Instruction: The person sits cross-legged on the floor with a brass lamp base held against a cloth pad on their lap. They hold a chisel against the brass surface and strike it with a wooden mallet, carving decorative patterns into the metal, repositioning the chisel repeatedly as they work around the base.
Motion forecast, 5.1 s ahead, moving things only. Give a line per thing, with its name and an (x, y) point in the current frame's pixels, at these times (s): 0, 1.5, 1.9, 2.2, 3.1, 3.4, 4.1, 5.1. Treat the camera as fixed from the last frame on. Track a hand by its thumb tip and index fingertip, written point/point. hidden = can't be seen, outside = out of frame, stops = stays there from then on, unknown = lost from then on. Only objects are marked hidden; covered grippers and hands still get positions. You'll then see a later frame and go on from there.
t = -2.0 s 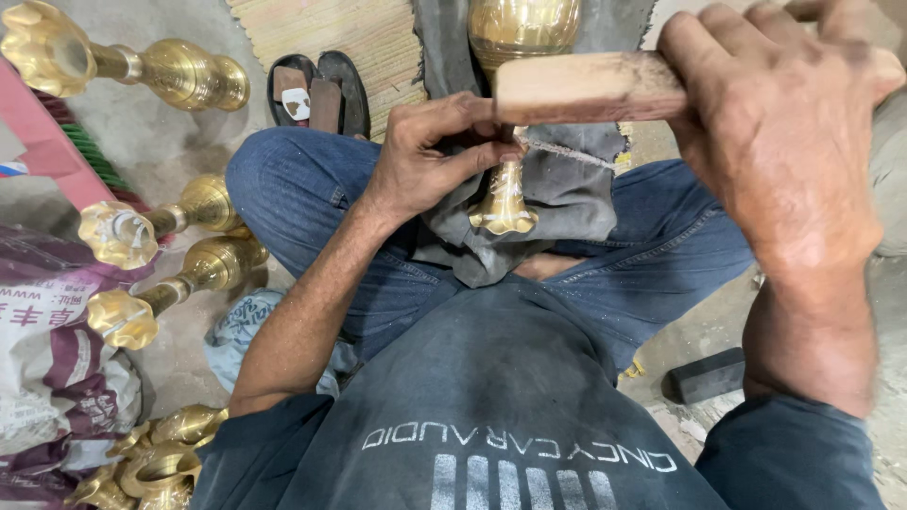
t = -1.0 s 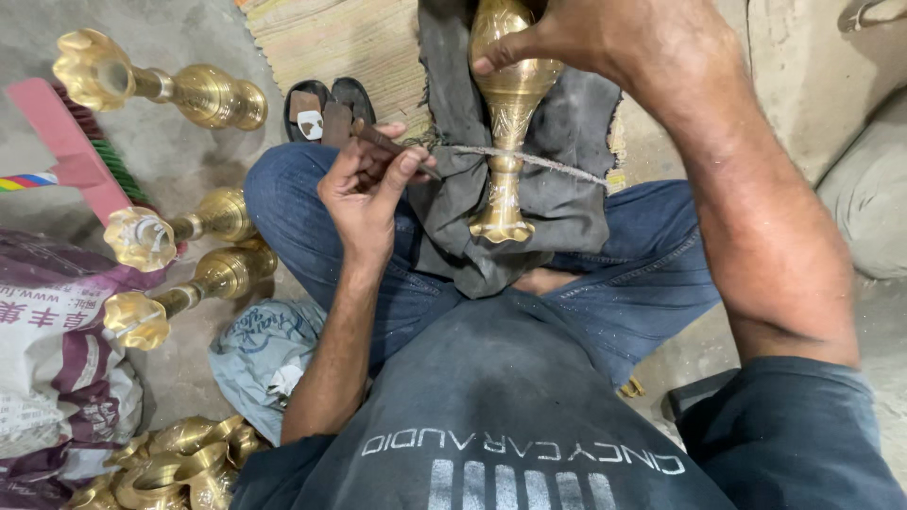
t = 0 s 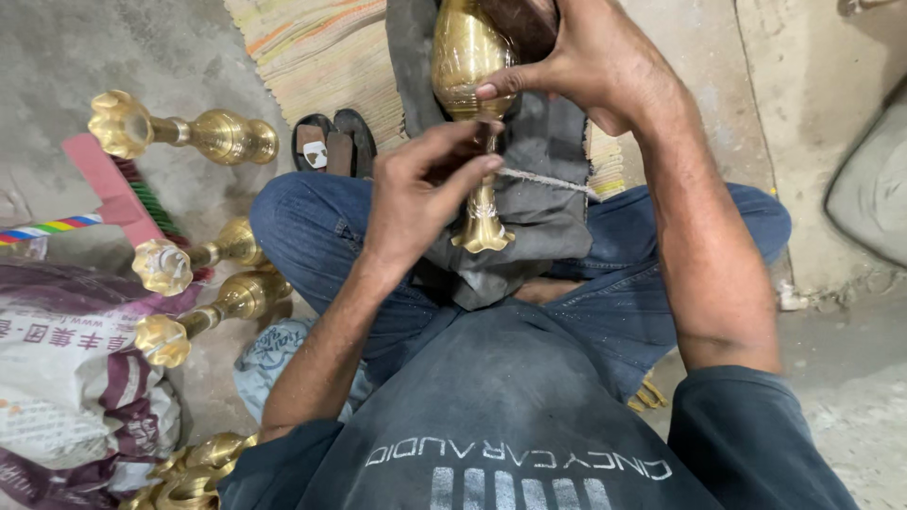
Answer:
wooden mallet stick: (522, 21) (629, 99) (613, 123) (611, 112) (611, 97) (607, 113) (606, 117) (615, 94)
dark metal chisel: (475, 142) (507, 143) (501, 151) (502, 148) (505, 152) (499, 154) stops
left hand: (491, 167)/(484, 129) (510, 170)/(501, 134) (507, 177)/(498, 142) (507, 176)/(497, 150) (504, 180)/(498, 142) (503, 180)/(497, 141) (498, 180)/(491, 146) (498, 187)/(495, 164)
right hand: (484, 94)/(497, 7) (622, 142)/(645, 104) (617, 137)/(638, 108) (626, 135)/(640, 100) (622, 129)/(639, 95) (625, 134)/(637, 90) (622, 143)/(633, 102) (641, 131)/(641, 92)

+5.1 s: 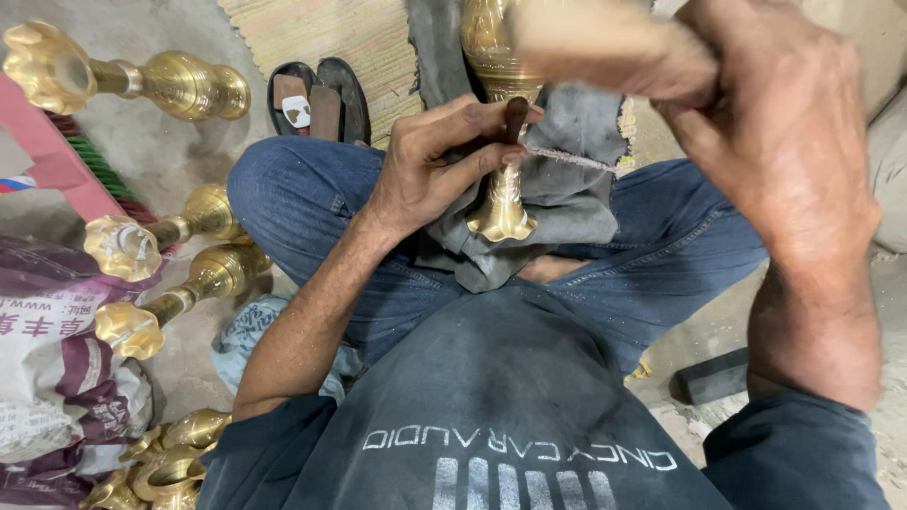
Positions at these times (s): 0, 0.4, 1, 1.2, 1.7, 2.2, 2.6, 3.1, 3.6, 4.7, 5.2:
wooden mallet stick: (666, 60) (660, 77) (665, 77) (670, 81) (670, 82) (640, 111) (647, 90) (648, 84) (642, 90) (626, 108) (633, 105)
dark metal chisel: (513, 125) (510, 137) (509, 142) (512, 142) (509, 155) (539, 148) (530, 137) (525, 137) (527, 141) (522, 148) (519, 149)
left hand: (514, 160)/(512, 132) (515, 161)/(516, 129) (512, 163)/(519, 134) (515, 165)/(519, 132) (512, 171)/(517, 136) (539, 182)/(531, 140) (535, 169)/(523, 130) (534, 171)/(520, 133) (532, 176)/(517, 134) (527, 178)/(518, 139) (522, 181)/(513, 149)
right hand: (688, 106)/(700, 60) (687, 99)/(701, 63) (706, 98)/(706, 52) (699, 101)/(700, 60) (719, 114)/(718, 74) (649, 139)/(656, 91) (649, 113)/(669, 85) (640, 116)/(664, 88) (633, 139)/(649, 102) (642, 134)/(655, 92) (649, 125)/(660, 86)

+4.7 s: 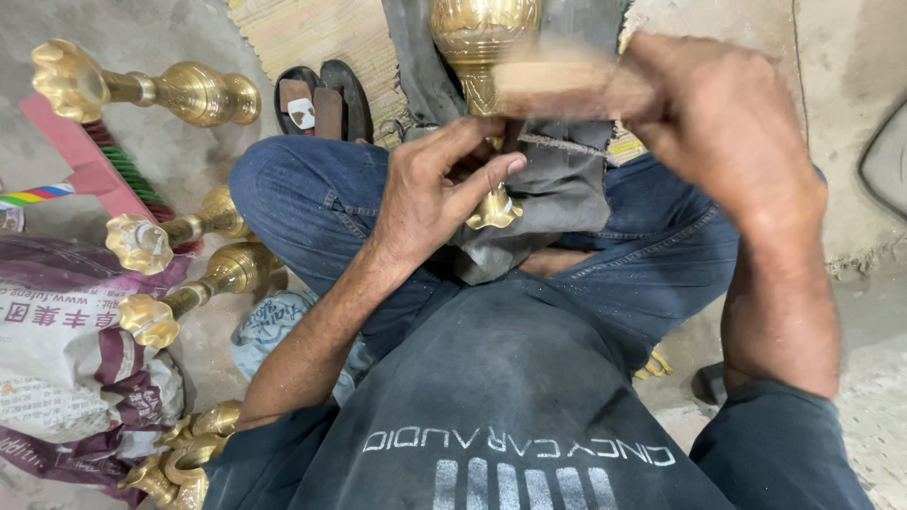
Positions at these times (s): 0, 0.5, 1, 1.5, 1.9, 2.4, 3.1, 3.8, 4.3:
wooden mallet stick: (616, 91) (621, 87) (636, 58) (623, 90) (615, 65) (637, 78) (611, 75) (629, 67) (585, 145)
dark metal chisel: (510, 137) (509, 139) (508, 137) (502, 146) (501, 136) (499, 144) (493, 146) (491, 154) (442, 143)
left hand: (517, 167)/(506, 129) (513, 171)/(504, 139) (511, 175)/(508, 138) (506, 175)/(506, 138) (505, 175)/(505, 137) (504, 178)/(502, 146) (498, 183)/(499, 148) (493, 182)/(496, 154) (439, 150)/(441, 124)
right hand: (637, 117)/(645, 72) (641, 107)/(647, 64) (622, 93)/(639, 44) (646, 103)/(645, 63) (631, 115)/(645, 54) (648, 97)/(648, 53) (627, 103)/(636, 57) (646, 108)/(657, 65) (597, 139)/(606, 122)

